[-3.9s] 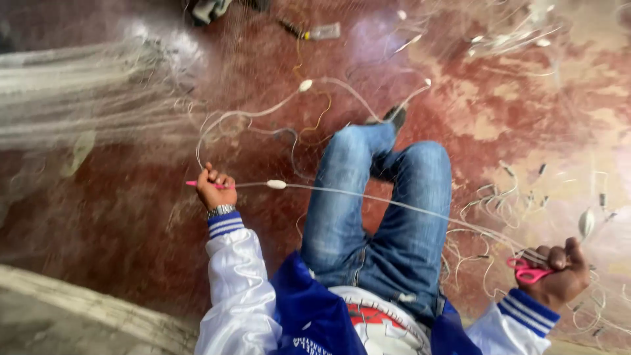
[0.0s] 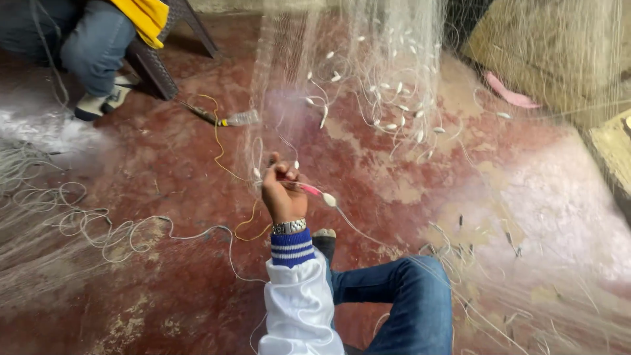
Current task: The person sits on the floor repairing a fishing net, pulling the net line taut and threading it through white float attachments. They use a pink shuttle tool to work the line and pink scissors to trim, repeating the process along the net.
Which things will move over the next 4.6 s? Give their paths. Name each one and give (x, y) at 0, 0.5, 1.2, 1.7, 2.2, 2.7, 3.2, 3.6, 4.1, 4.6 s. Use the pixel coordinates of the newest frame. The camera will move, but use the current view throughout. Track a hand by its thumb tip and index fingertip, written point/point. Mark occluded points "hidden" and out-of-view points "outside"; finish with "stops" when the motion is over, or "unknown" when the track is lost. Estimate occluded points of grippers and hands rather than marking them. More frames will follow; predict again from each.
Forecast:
pink netting shuttle: (307, 188) (364, 191) (343, 202) (323, 204) (321, 197) (382, 236) (390, 243) (386, 236) (386, 215) (402, 223)
pink-handled scissors: hidden hidden outside (379, 214) hidden hidden hidden hidden hidden hidden
fishing net with white float line: (328, 199) (386, 205) (372, 204) (351, 203) (352, 234) (416, 272) (375, 288) (375, 285) (379, 276) (384, 202)
left hand: (277, 162)/(275, 154) (353, 168)/(362, 161) (316, 167)/(321, 176) (308, 173)/(312, 180) (320, 173)/(322, 177) (378, 194)/(378, 204) (385, 208)/(413, 205) (368, 206)/(396, 194) (380, 219)/(398, 220) (394, 227)/(413, 227)

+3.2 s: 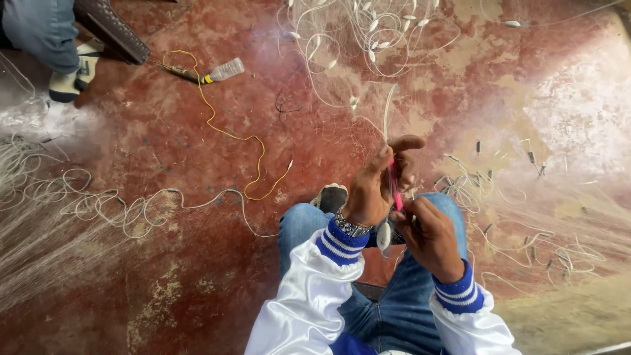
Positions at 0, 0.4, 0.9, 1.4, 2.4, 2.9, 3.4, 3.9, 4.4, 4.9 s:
pink netting shuttle: (395, 185) (390, 177) (387, 156) (406, 162) (448, 234) (455, 248) stops
fishing net with white float line: (384, 235) (382, 232) (387, 221) (384, 141) (355, 166) (356, 165) (347, 179) (333, 191) (355, 186) (335, 194)
left hand: (386, 147)/(418, 139) (366, 148)/(398, 128) (381, 160)/(402, 158) (398, 167)/(420, 163) (314, 134)/(328, 135) (302, 137)/(316, 145) (280, 154)/(289, 157) (297, 145)/(312, 143) (297, 113)/(311, 112) (302, 121)/(324, 103)
right hand: (394, 216)/(403, 216) (391, 206)/(392, 218) (407, 201)/(410, 190) (439, 176)/(450, 150) (443, 241)/(457, 231) (487, 221)/(507, 206) (341, 158)/(342, 122) (390, 216)/(390, 200) (410, 251)/(408, 230) (397, 255)/(392, 233)

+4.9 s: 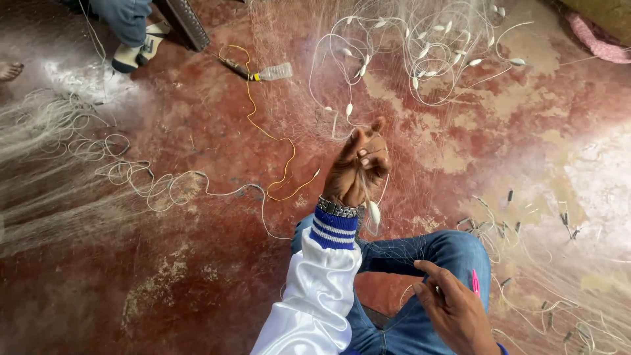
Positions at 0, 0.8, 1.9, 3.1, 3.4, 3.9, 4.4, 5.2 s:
pink-handled scissors: hidden hidden (431, 271) (433, 272) (421, 280) (427, 233) (436, 165) (446, 152)
fishing net with white float line: (374, 213) (363, 216) (361, 208) (377, 217) (375, 200) (386, 190) (380, 194) (389, 198)
left hand: (357, 137)/(381, 124) (361, 148)/(389, 133) (347, 141)/(348, 145) (342, 137)/(385, 138) (370, 145)/(390, 133) (337, 119)/(348, 127) (340, 123)/(349, 141) (365, 133)/(372, 149)
right hand: (420, 288)/(418, 265) (407, 286)/(410, 253) (416, 269)/(429, 238) (415, 271)/(430, 238) (404, 278)/(417, 244) (420, 252)/(412, 229) (425, 163)/(423, 149) (427, 137)/(428, 130)

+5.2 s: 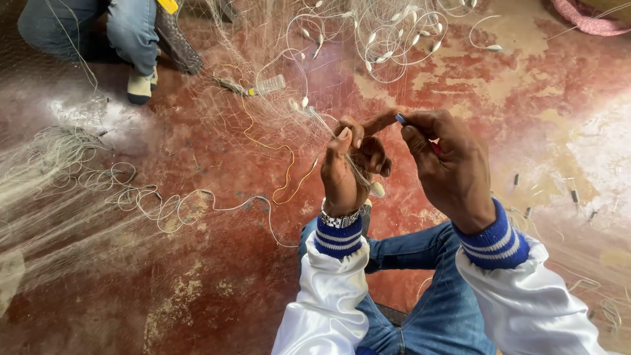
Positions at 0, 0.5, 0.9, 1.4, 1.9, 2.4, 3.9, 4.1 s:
pink netting shuttle: (486, 285) (486, 285) (486, 285) (486, 285) (493, 278) (467, 177) (348, 109) (348, 108)
fishing net with white float line: (377, 189) (376, 189) (374, 191) (375, 189) (389, 179) (385, 175) (353, 158) (358, 159)
left hand: (346, 130)/(355, 144) (340, 129)/(350, 141) (343, 128)/(355, 140) (327, 126)/(336, 141) (339, 112)/(349, 122) (362, 108)/(375, 98) (349, 114)/(345, 110) (349, 114)/(343, 110)
right hand: (406, 126)/(406, 119) (393, 131)/(398, 121) (394, 126)/(400, 117) (478, 230)/(493, 220) (492, 303)/(499, 297) (473, 204)/(474, 201) (446, 201)/(441, 190) (459, 258)/(464, 245)

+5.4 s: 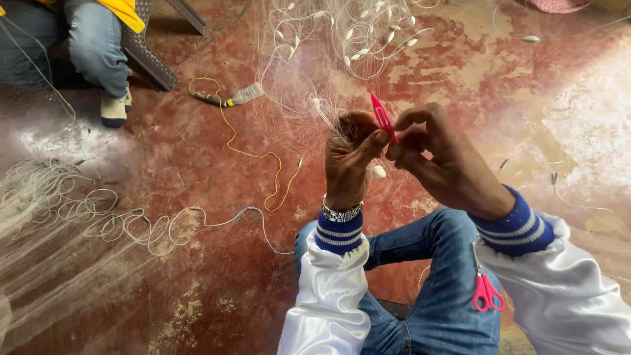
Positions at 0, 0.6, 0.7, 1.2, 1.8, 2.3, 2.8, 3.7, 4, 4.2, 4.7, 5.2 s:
pink netting shuttle: (383, 118) (474, 85) (481, 87) (429, 114) (423, 122) (417, 129) (408, 136) (364, 114) (338, 121) (364, 152) (376, 137) (388, 146)
fishing net with white float line: (379, 172) (374, 181) (374, 180) (369, 172) (374, 175) (377, 189) (386, 189) (370, 184) (376, 184) (381, 180) stops
left hand: (383, 133)/(370, 121) (352, 129)/(347, 119) (351, 130)/(346, 120) (361, 134)/(348, 121) (349, 120)/(349, 112) (357, 125)/(367, 118) (363, 128)/(373, 122) (356, 124)/(365, 123) (363, 126)/(377, 128) (362, 127)/(368, 118) (356, 122)/(366, 121) (364, 123)/(371, 122)
right hand: (401, 153)/(401, 127) (472, 99)/(464, 89) (484, 97)/(478, 86) (423, 124)/(411, 110) (392, 120)/(392, 119) (386, 122)/(385, 121) (382, 123)/(382, 121) (384, 112)/(381, 106) (359, 124)/(354, 105) (372, 158)/(366, 141) (387, 148)/(383, 156) (401, 154)/(385, 141)

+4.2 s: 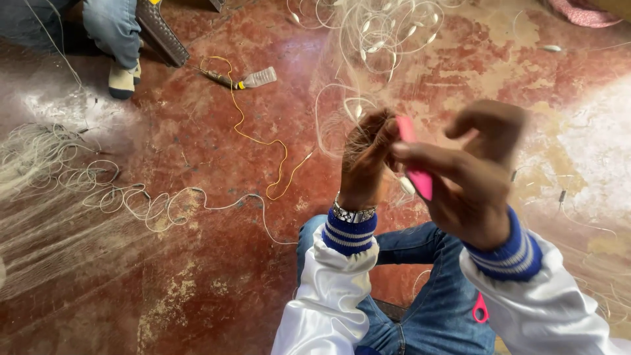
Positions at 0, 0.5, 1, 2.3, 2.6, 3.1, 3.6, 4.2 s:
pink netting shuttle: (414, 158) (414, 140) (443, 155) (462, 164) (453, 133) (408, 125) (536, 226) (398, 254)
fishing net with white float line: (406, 184) (401, 185) (405, 182) (400, 188) (399, 194) (403, 201) (396, 186) (399, 183)
left hand: (393, 128)/(400, 118) (389, 122)/(399, 122) (398, 123)/(405, 123) (381, 117)/(391, 127) (376, 111)/(391, 130) (382, 112)/(383, 155) (383, 115)/(386, 128) (384, 120)/(395, 124)
right hand: (408, 162)/(405, 145) (418, 152)/(411, 160) (444, 162)/(426, 146) (459, 170)/(451, 157) (443, 130)/(443, 124) (421, 133)/(420, 108) (513, 220)/(509, 200) (388, 270)/(376, 241)

